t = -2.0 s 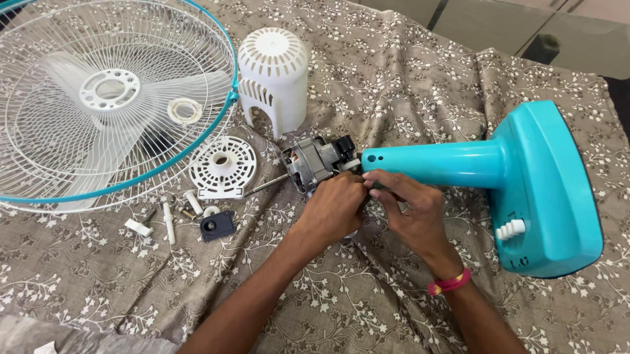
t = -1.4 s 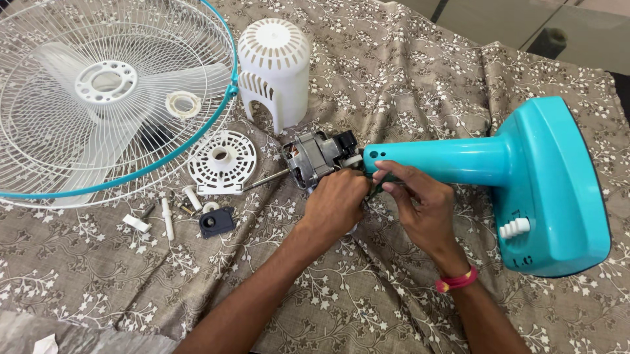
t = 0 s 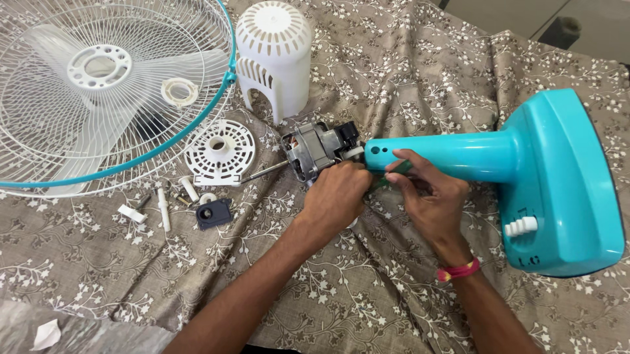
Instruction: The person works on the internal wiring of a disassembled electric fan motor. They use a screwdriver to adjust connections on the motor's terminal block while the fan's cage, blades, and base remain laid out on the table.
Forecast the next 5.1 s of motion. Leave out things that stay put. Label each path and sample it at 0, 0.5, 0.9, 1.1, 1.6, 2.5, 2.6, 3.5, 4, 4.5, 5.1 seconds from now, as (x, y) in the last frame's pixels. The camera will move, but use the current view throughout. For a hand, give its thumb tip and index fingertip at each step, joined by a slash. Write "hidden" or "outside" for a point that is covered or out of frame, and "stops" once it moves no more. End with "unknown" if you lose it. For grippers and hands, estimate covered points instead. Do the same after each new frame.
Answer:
green-handled screwdriver: (391, 174) (384, 174) (382, 175) (382, 176) (381, 175) (383, 177) (383, 176) (381, 179) stops
left hand: (352, 196)/(357, 190) (352, 195)/(357, 187) (351, 195)/(359, 188) (351, 195)/(359, 188) (354, 193)/(360, 184) (371, 188)/(371, 176) (368, 189)/(373, 173) (363, 193)/(368, 180) (354, 196)/(368, 184) (360, 202)/(368, 185) (365, 195)/(368, 192)
right hand: (390, 173)/(398, 145) (393, 171)/(389, 147) (386, 173)/(384, 149) (388, 174)/(384, 150) (379, 177)/(378, 158) (382, 178)/(379, 159) (383, 179)/(380, 160) (313, 134)/(310, 72) (366, 110)/(338, 79) (324, 142)/(327, 94) (356, 108)/(352, 46)

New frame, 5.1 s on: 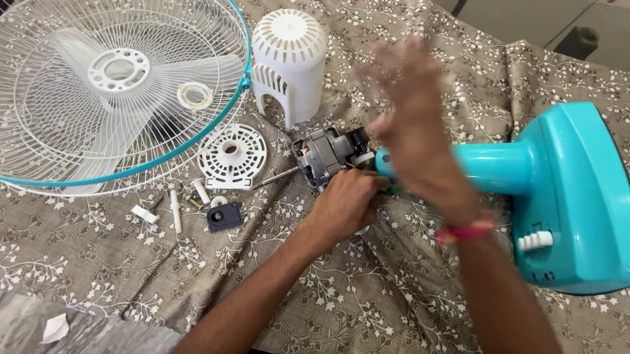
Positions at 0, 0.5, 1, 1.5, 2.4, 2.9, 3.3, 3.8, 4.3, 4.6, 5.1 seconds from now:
green-handled screwdriver: (393, 188) (391, 186) (393, 184) (396, 183) (401, 211) (396, 215) stops
left hand: (375, 201)/(378, 198) (378, 199)/(379, 192) (380, 199)/(380, 187) (362, 198)/(379, 163) (383, 190)/(398, 173) (385, 188)/(399, 174) (390, 183)/(390, 173) (386, 182)/(390, 177) (383, 186)/(387, 180) (385, 187)/(386, 178) (393, 187)/(392, 178)
right hand: (374, 115)/(369, 54) (410, 125)/(374, 115) (385, 171)/(390, 161) (390, 172)/(396, 160) (400, 199)/(402, 214) (404, 195)/(398, 194) (398, 186)/(401, 177) (393, 184)/(399, 173) (396, 182)/(399, 177) (396, 185)/(400, 178) (407, 184)/(408, 177)

